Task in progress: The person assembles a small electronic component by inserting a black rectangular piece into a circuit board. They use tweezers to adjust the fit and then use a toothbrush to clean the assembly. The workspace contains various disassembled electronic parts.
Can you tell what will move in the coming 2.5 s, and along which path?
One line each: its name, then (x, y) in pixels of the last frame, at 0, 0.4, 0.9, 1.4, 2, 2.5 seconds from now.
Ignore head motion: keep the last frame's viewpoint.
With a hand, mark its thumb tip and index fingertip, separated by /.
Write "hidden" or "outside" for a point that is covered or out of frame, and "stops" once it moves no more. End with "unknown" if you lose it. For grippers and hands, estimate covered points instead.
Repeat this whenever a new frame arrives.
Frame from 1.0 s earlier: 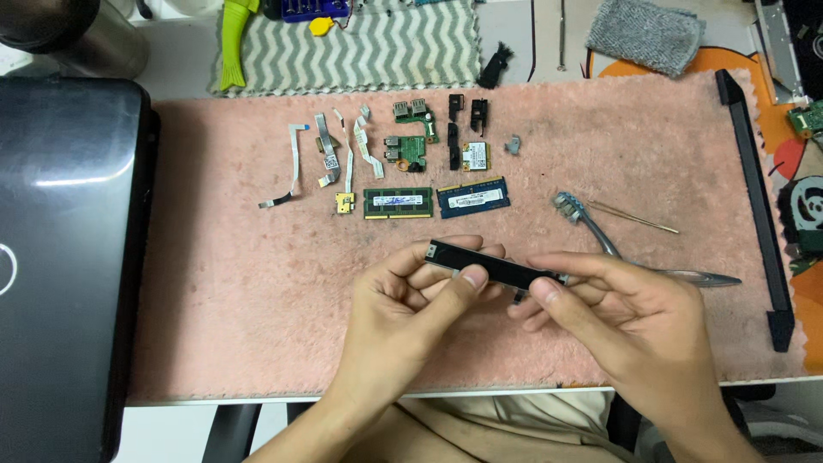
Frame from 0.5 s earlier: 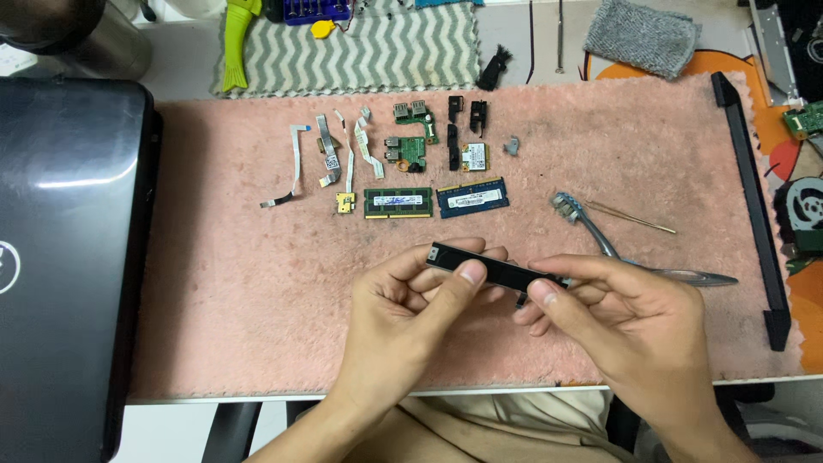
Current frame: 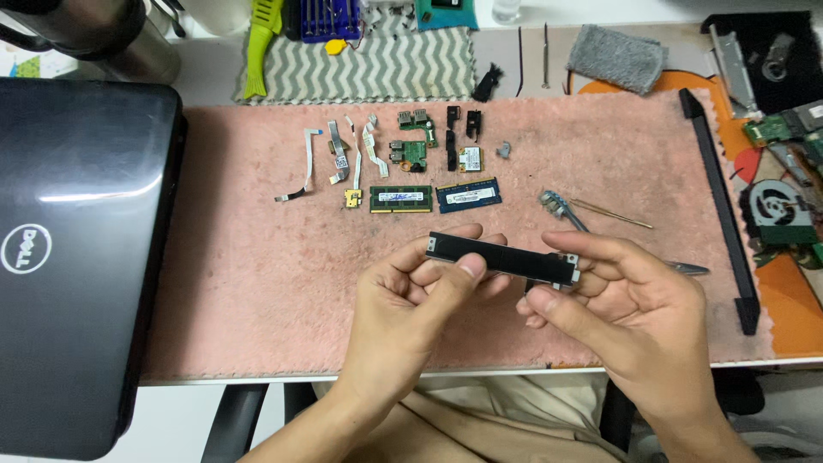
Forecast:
black rectangular touchpad button bar: (503, 260) (507, 277) (554, 357) (550, 341) (528, 307) (502, 298)
left hand: (475, 261)/(484, 232) (483, 291)/(483, 245) (501, 368)/(490, 343) (502, 361)/(490, 341) (502, 379)/(486, 289) (464, 316)/(465, 306)
right hand: (539, 302)/(548, 241) (555, 304)/(556, 254) (606, 370)/(630, 343) (591, 349)/(614, 330) (603, 305)/(579, 268) (522, 336)/(524, 275)

